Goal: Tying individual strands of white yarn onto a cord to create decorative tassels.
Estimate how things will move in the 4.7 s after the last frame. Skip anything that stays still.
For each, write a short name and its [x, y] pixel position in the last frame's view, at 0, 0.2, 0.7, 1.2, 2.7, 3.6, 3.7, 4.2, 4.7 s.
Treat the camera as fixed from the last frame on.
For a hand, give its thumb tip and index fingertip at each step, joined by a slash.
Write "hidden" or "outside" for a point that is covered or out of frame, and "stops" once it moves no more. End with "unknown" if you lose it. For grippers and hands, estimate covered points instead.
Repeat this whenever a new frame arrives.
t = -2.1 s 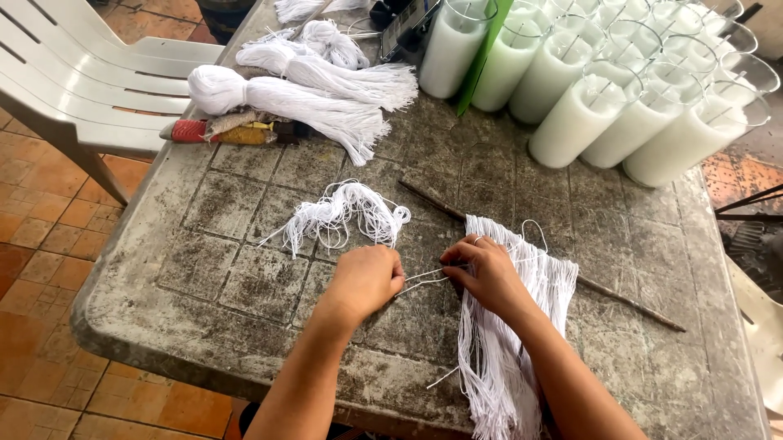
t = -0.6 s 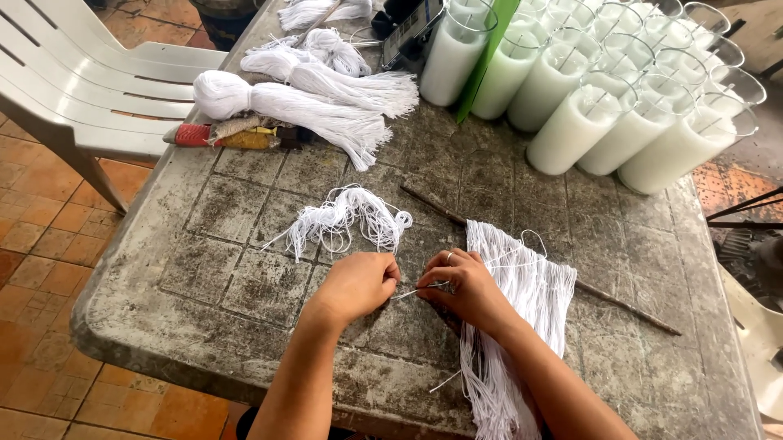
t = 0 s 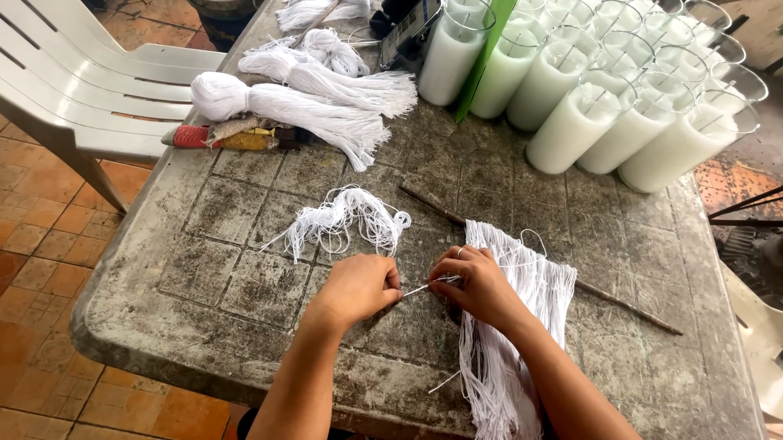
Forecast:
single white yarn strand: [417, 290] [420, 286] [428, 281] [443, 247] [414, 227] [417, 285] [423, 283] [458, 249] [437, 248]
left hand: [397, 294]/[391, 298] [407, 296]/[395, 295] [417, 289]/[408, 295] [460, 266]/[448, 216] [382, 225]/[396, 217] [446, 245]/[454, 243] [444, 248]/[457, 234] [463, 269]/[450, 257] [434, 249]/[426, 251]
right hand: [432, 288]/[435, 282] [424, 294]/[427, 286] [422, 296]/[424, 286] [439, 256]/[437, 245] [411, 198]/[414, 197] [442, 255]/[443, 247] [452, 249]/[452, 248] [457, 249]/[448, 241] [442, 261]/[436, 258]

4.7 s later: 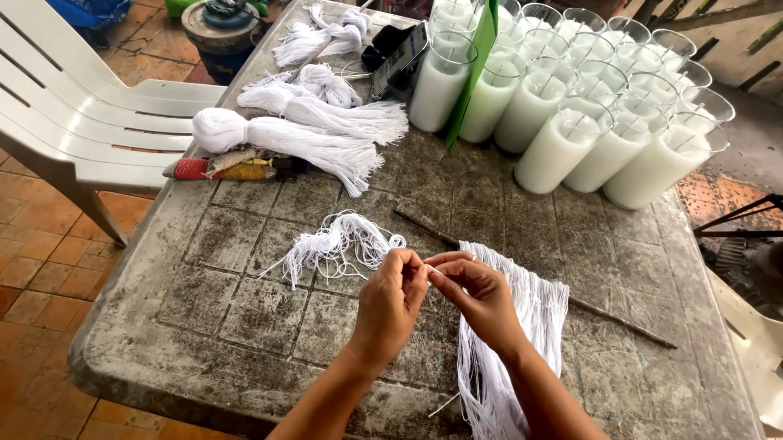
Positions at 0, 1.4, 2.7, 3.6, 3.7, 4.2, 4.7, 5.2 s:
tangled bunch of white yarn: [335, 243] [335, 243] [335, 243] [335, 243] [349, 247] [353, 255] [346, 252] [311, 251]
single white yarn strand: [428, 269] [427, 273] [437, 297] hidden hidden hidden hidden hidden
single white yarn strand: hidden hidden hidden hidden hidden hidden [421, 260] [414, 323]
left hand: [426, 270]/[419, 272] [414, 260]/[410, 252] [434, 271]/[426, 265] [378, 268]/[378, 256] [388, 272]/[385, 264] [373, 269]/[388, 260] [408, 274]/[406, 247] [393, 253]/[415, 224]
right hand: [434, 282]/[428, 279] [441, 275]/[439, 281] [419, 307]/[426, 311] [536, 247]/[521, 268] [459, 265]/[447, 266] [413, 264]/[418, 254] [441, 252]/[434, 251] [428, 282]/[431, 280]

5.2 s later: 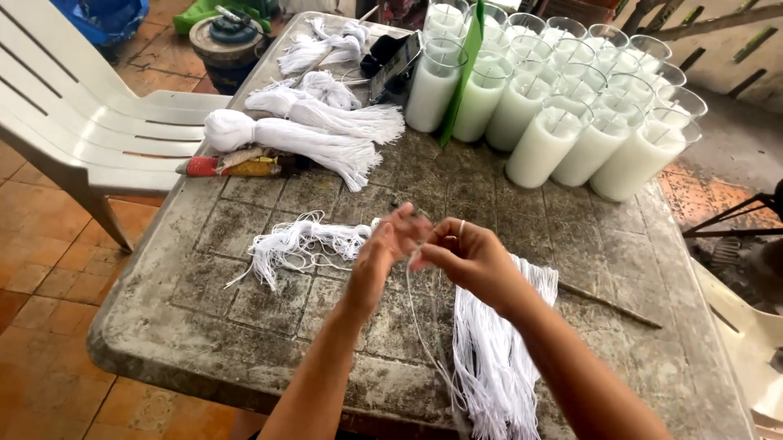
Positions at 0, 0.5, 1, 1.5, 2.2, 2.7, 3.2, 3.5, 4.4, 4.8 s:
single white yarn strand: [411, 293] [437, 247] [421, 265] [441, 264] [439, 263] [427, 268] [418, 228] [449, 257] [428, 235] [398, 245]
left hand: [391, 231]/[411, 207] [422, 253]/[431, 230] [409, 254]/[421, 230] [402, 268]/[412, 255] [394, 270]/[386, 272] [392, 282]/[384, 283] [317, 214]/[315, 217] [440, 257]/[435, 256] [373, 209]/[374, 204] [398, 222]/[397, 223]
right hand: [422, 252]/[426, 251] [472, 213]/[472, 218] [462, 253]/[461, 232] [494, 233]/[495, 245] [516, 231]/[522, 241] [455, 263]/[473, 228] [570, 222]/[554, 229] [458, 260]/[449, 245] [479, 258]/[483, 259] [407, 268]/[403, 230]

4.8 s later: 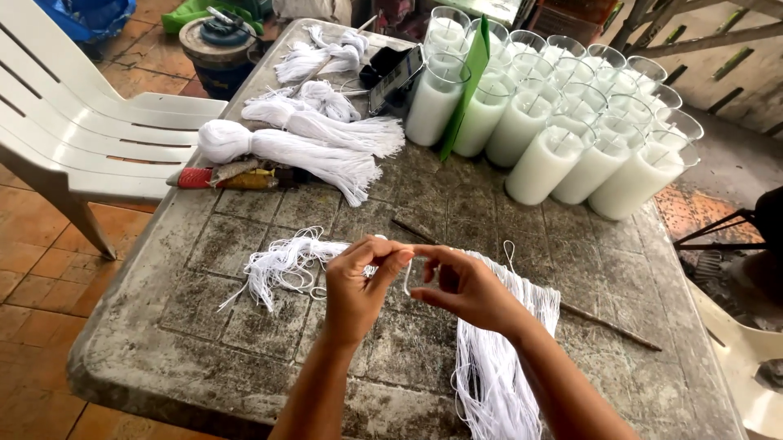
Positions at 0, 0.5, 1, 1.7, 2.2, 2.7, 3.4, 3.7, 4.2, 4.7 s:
single white yarn strand: [407, 274] [416, 246] [408, 288] [444, 270] [447, 268] [443, 275] [426, 267] [432, 278] [438, 274] [444, 274]
left hand: [410, 252]/[409, 252] [421, 277]/[431, 277] [426, 262]/[424, 255] [436, 264]/[433, 269] [448, 269]/[447, 266] [429, 259]/[431, 265] [418, 257]/[418, 259] [436, 280]/[434, 279] [447, 279]/[442, 276] [447, 271]/[440, 268]
right hand: [416, 297]/[411, 255] [390, 233]/[393, 226] [426, 266]/[431, 260] [444, 271]/[448, 273] [453, 265]/[444, 278] [450, 264]/[446, 277] [427, 282]/[429, 280] [500, 248]/[519, 250] [466, 254]/[469, 243] [449, 283]/[452, 283]

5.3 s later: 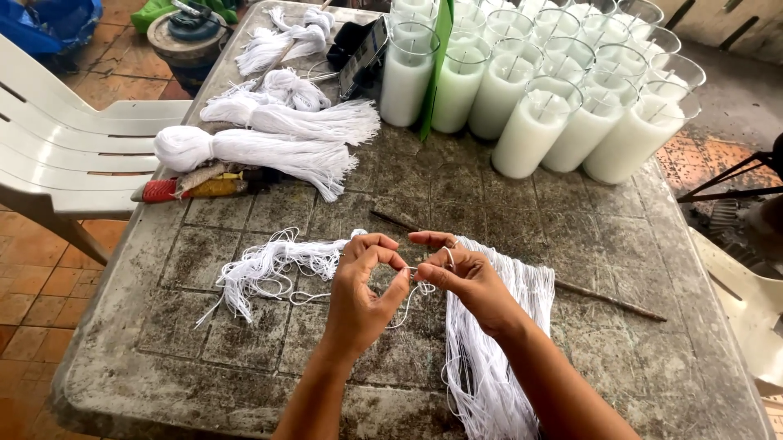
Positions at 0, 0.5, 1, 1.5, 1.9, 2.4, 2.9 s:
tangled bunch of white yarn: [286, 262] [286, 262] [286, 262] [299, 275] [289, 276] [280, 297] [280, 297]
single white yarn strand: [412, 276] [447, 267] [403, 260] hidden hidden hidden hidden
single white yarn strand: hidden hidden hidden hidden hidden [392, 261] [458, 287]
left hand: [406, 271]/[401, 272] [437, 265]/[421, 235] [313, 225]/[335, 242] [377, 260]/[375, 254] [373, 254]/[371, 253] [385, 285]/[396, 230] [292, 245]/[291, 234]
right hand: [418, 273]/[416, 278] [474, 240]/[430, 221] [565, 221]/[574, 238] [397, 281]/[399, 272] [378, 290]/[391, 283] [394, 275]/[396, 271] [511, 279]/[503, 281]

